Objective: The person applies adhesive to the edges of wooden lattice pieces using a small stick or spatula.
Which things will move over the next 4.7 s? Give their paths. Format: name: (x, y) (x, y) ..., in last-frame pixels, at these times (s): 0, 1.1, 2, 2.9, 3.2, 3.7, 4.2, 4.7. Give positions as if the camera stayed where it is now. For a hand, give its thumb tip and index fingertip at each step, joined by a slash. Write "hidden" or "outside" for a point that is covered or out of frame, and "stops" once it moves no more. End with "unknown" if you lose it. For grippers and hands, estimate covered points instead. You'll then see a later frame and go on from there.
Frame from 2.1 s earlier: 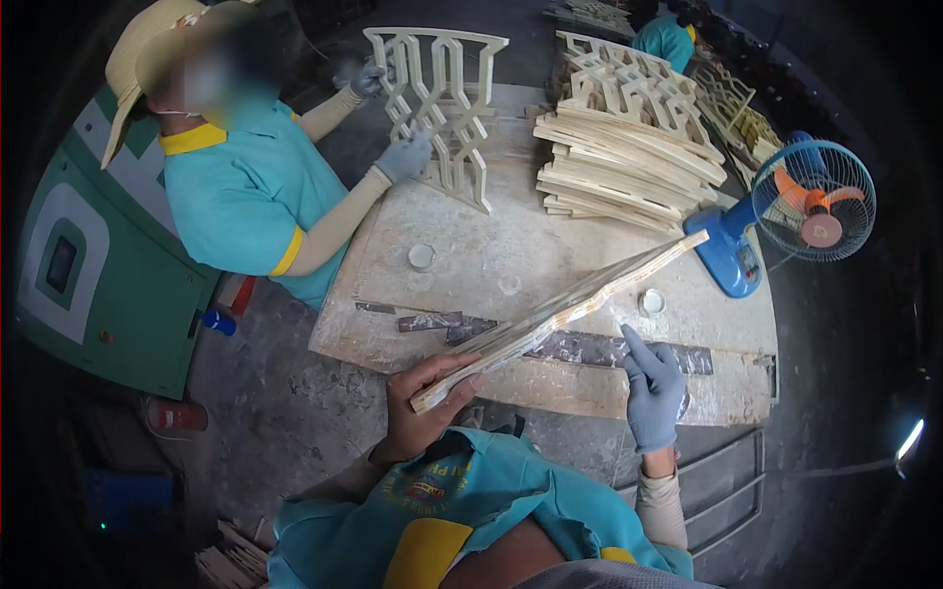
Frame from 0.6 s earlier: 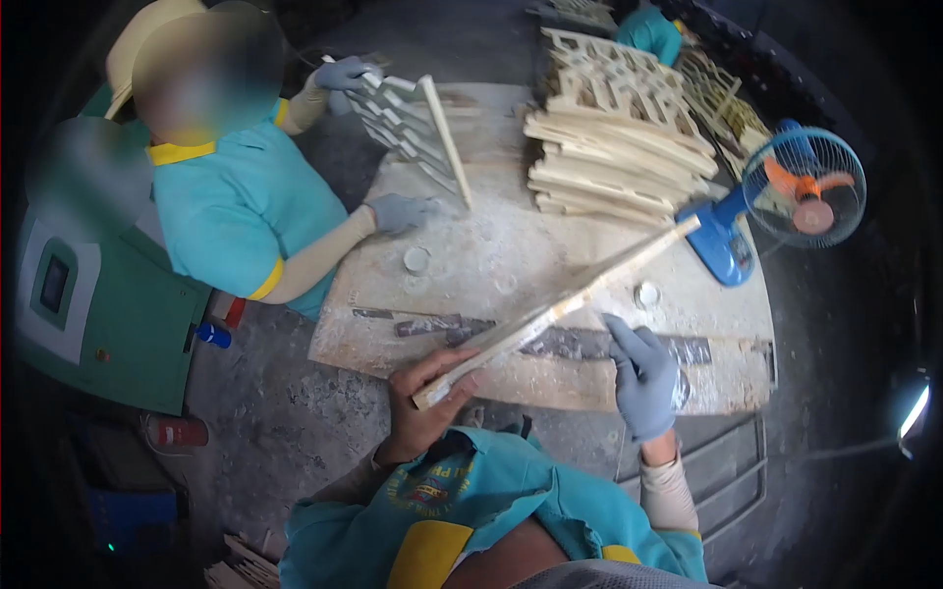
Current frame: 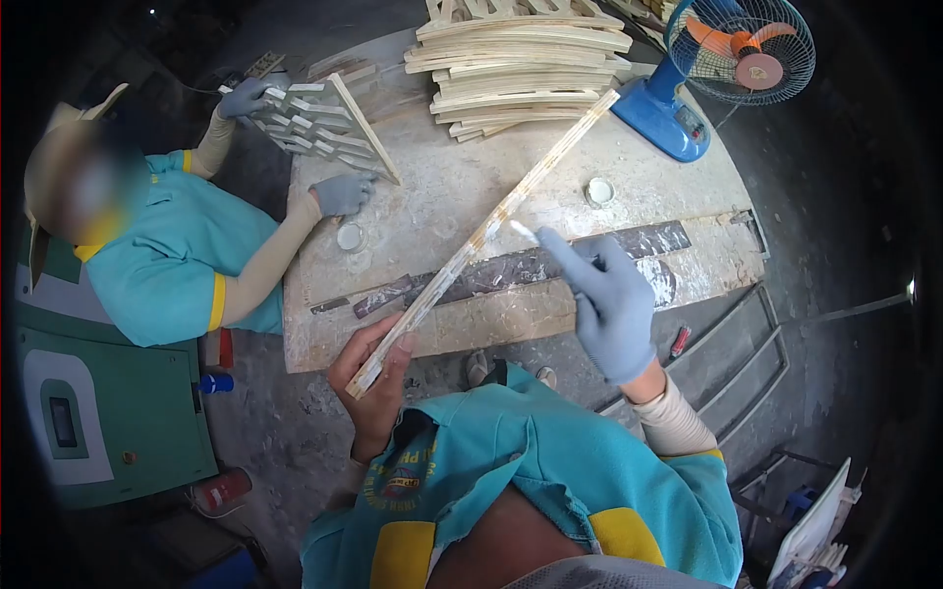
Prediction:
wooden lattice panel: (479, 243) (461, 228) (464, 223) (468, 236) (481, 239) (520, 226) (536, 216) (556, 197)
small metal spatula: (528, 234) (519, 222) (554, 261) (554, 292) (517, 278) (502, 246) (510, 261) (509, 244)
left hand: (407, 336)/(393, 312) (358, 308)/(355, 297) (346, 318)/(332, 299) (350, 341)/(345, 312) (361, 320)/(355, 300) (460, 222)/(432, 222) (495, 192)/(466, 198) (545, 173)/(504, 187)
right hand: (584, 290)/(550, 235) (557, 253)/(529, 222) (570, 281)/(563, 261) (570, 317)/(560, 292) (556, 308)/(531, 280) (538, 281)/(514, 248) (519, 276)/(508, 268) (540, 283)/(516, 248)

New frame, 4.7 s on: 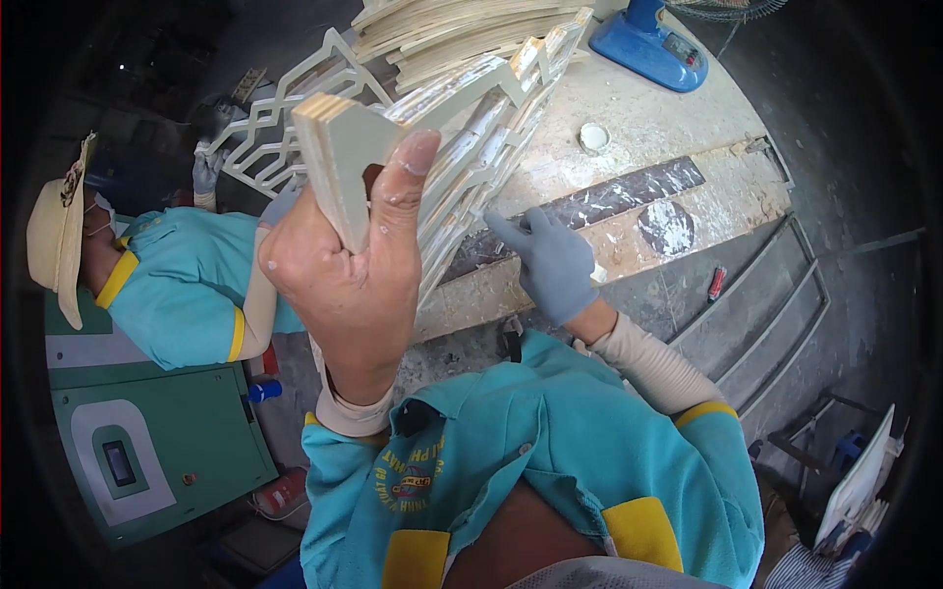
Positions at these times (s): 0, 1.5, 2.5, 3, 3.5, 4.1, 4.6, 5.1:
wooden lattice panel: (454, 162) (455, 169) (439, 191) (436, 192) (441, 190) (439, 190) (431, 185) (415, 198)
small metal spatula: (485, 212) (485, 206) (504, 201) (487, 209) (499, 195) (487, 214) (501, 171) (520, 200)
left hand: (419, 142)/(399, 167) (409, 147)/(403, 174) (363, 243)/(366, 252) (355, 253)/(349, 254) (372, 252)/(362, 249) (357, 258)/(353, 251) (334, 243)/(335, 237) (271, 293)/(291, 291)
right hand: (527, 248)/(492, 215) (526, 233)/(494, 209) (536, 224)/(511, 202) (517, 229)/(495, 215) (529, 218)/(505, 196) (525, 232)/(496, 211) (540, 194)/(510, 172) (543, 218)/(525, 201)

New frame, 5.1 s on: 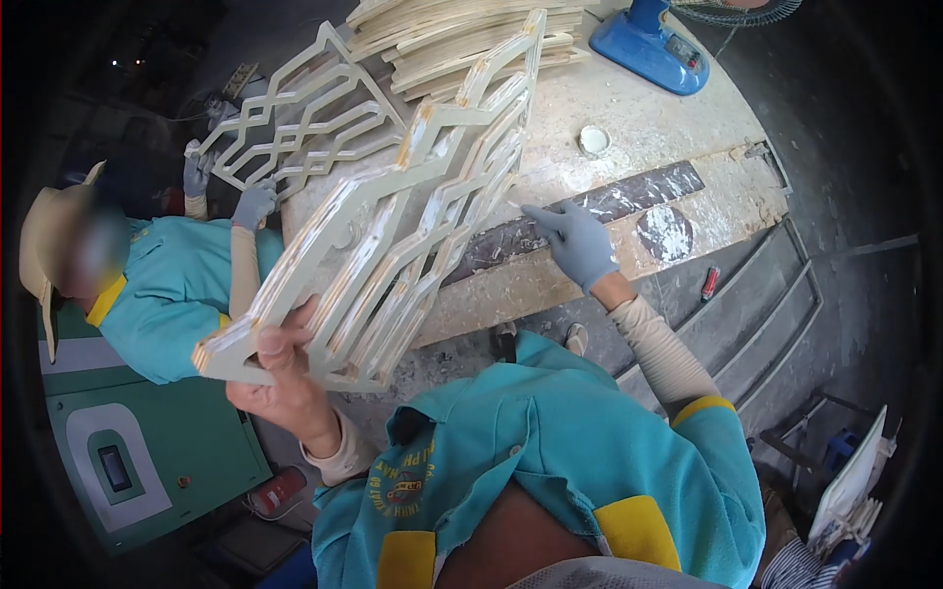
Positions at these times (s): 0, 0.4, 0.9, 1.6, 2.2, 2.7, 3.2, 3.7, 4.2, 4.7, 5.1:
wooden lattice panel: (415, 218) (414, 222) (414, 228) (375, 250) (392, 228) (410, 220) (407, 208) (563, 193) (555, 242) (541, 228) (543, 226)
small metal spatula: (519, 208) (494, 205) (496, 211) (511, 215) (503, 210) (508, 192) (598, 276) (742, 254) (802, 219) (745, 188) (753, 149)
left hand: (266, 326)/(287, 317) (266, 334)/(282, 320) (275, 349)/(282, 328) (280, 330)/(282, 318) (289, 317)/(303, 312) (310, 303)/(312, 294) (210, 294)/(257, 299) (336, 151)/(356, 171) (404, 246)/(431, 254) (362, 249)/(380, 217) (373, 253)/(371, 253)
right hand: (543, 226)/(525, 209) (518, 228)/(498, 210) (526, 232)/(501, 214) (517, 214)/(509, 221) (531, 231)/(505, 209) (532, 217)/(508, 199) (579, 223)/(572, 242) (760, 230)/(719, 187) (754, 184)/(718, 177) (708, 168)/(687, 178) (712, 138)/(695, 158)

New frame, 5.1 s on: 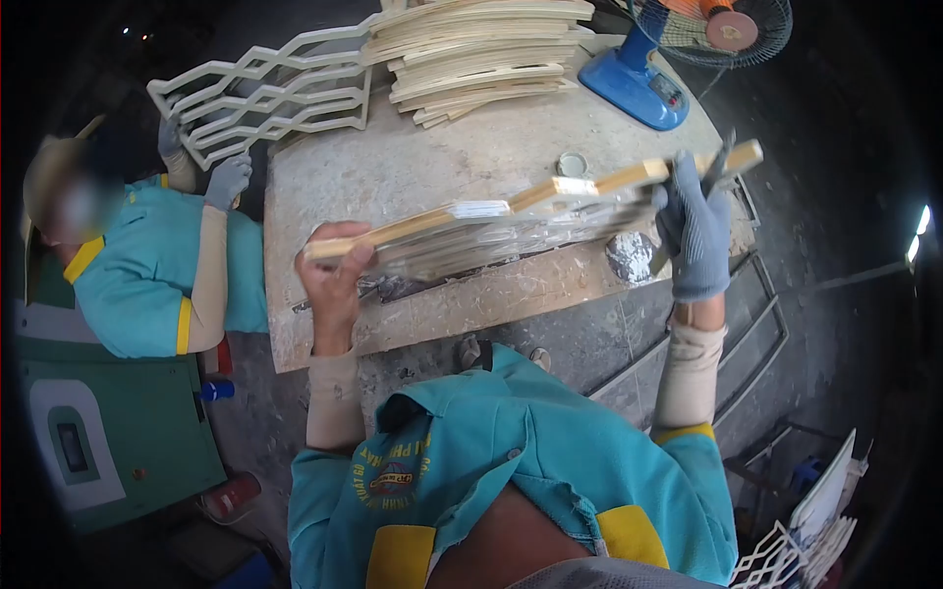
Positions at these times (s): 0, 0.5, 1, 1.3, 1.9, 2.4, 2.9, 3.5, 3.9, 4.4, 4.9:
wooden lattice panel: (523, 221) (436, 168) (484, 160) (481, 155) (475, 149) (457, 156) (470, 165) (469, 163) (470, 163) (465, 164) (463, 168)
small metal spatula: (718, 165) (636, 178) (580, 168) (578, 171) (591, 175) (539, 214) (467, 220) (466, 215) (459, 224) (450, 239) (469, 229)
left hand: (363, 233)/(360, 235) (299, 294)/(291, 287) (400, 248)/(390, 242) (389, 242)/(379, 230) (372, 224)/(359, 214) (368, 223)/(367, 205) (396, 240)/(383, 216) (394, 242)/(382, 217) stops
right hand: (680, 155)/(664, 173) (629, 178)/(630, 175) (594, 163)/(597, 163) (587, 166)/(595, 166) (601, 181)/(601, 183) (553, 229)/(541, 210) (518, 239)/(481, 219) (509, 240)/(475, 217) (494, 252)/(469, 226) (480, 266)/(462, 242) (500, 266)/(480, 234)

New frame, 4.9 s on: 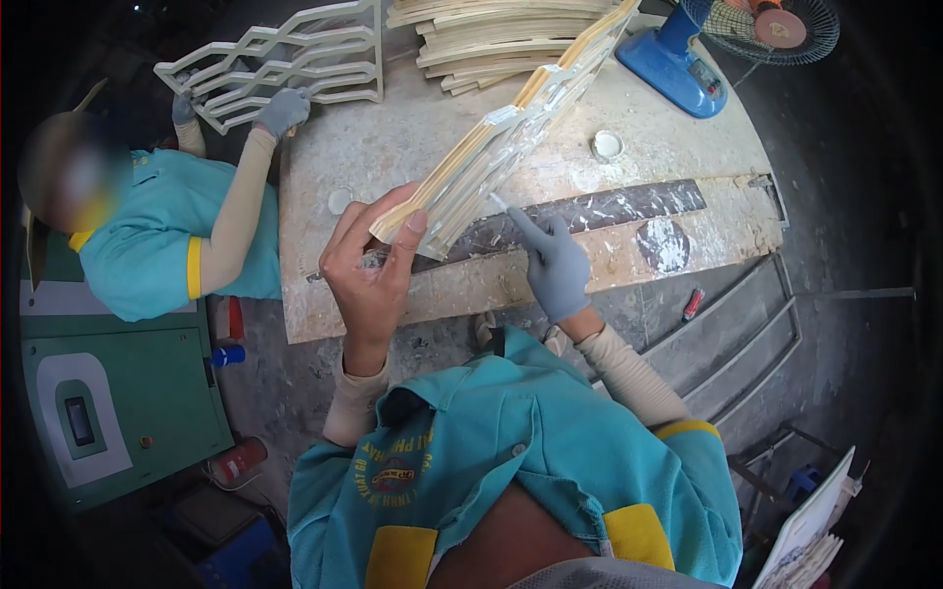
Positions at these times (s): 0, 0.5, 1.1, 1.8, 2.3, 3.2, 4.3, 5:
wooden lattice panel: (507, 138) (516, 138) (506, 136) (511, 137) (520, 123) (494, 126) (504, 129) (515, 127)
small metal spatula: (501, 203) (495, 190) (490, 200) (478, 221) (622, 151) (611, 149) (482, 169) (488, 176)
left hand: (419, 214)/(408, 187) (430, 220)/(416, 189) (420, 214)/(407, 184) (423, 218)/(412, 188) (421, 213)/(408, 184) (398, 198)/(385, 172) (415, 221)/(398, 193) (422, 229)/(404, 200)
right hand: (531, 244)/(513, 210) (524, 226)/(501, 199) (517, 237)/(498, 209) (515, 245)/(490, 222) (633, 153)/(635, 152) (617, 165)/(613, 160) (557, 205)/(502, 171) (549, 222)/(502, 186)

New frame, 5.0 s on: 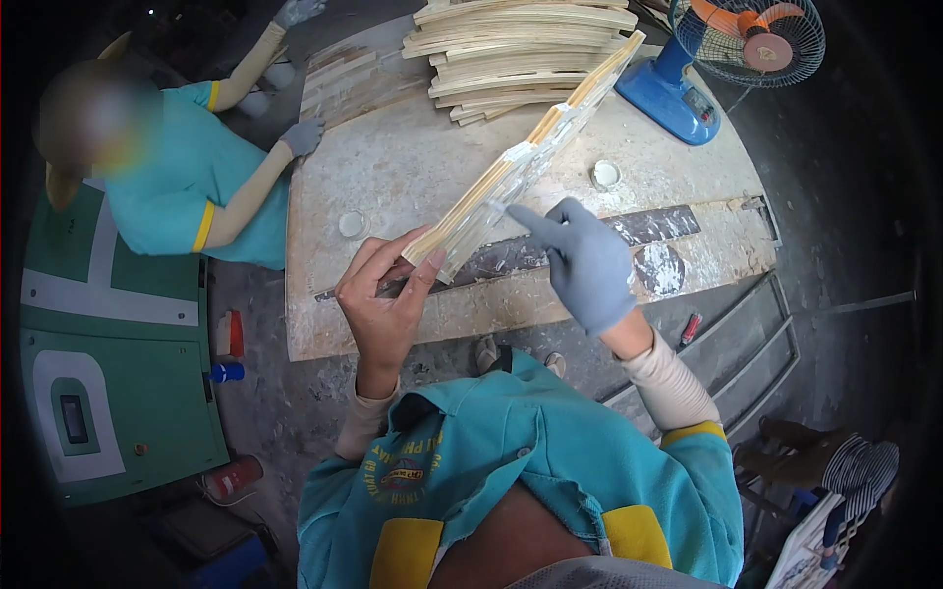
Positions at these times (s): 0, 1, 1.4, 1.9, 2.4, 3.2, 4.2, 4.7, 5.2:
wooden lattice panel: (523, 162) (550, 171) (555, 180) (554, 170) (540, 156) (534, 148) (542, 158) (551, 157) (560, 158)
small metal spatula: (498, 206) (533, 197) (533, 226) (549, 249) (618, 182) (606, 170) (485, 230) (523, 204) (518, 226)
left hand: (438, 253)/(422, 226) (463, 281)/(449, 250) (466, 294)/(455, 261) (462, 290)/(451, 255) (443, 264)/(426, 240) (432, 250)/(418, 230) (453, 264)/(440, 239) (464, 268)/(449, 240) (477, 272)/(459, 242)
right hand: (552, 249)/(510, 216) (587, 257)/(560, 211) (594, 284)/(558, 234) (595, 284)/(564, 252) (620, 182)/(631, 184) (619, 185)/(611, 179) (565, 262)/(509, 233) (588, 251)/(545, 209) (587, 274)/(541, 229)

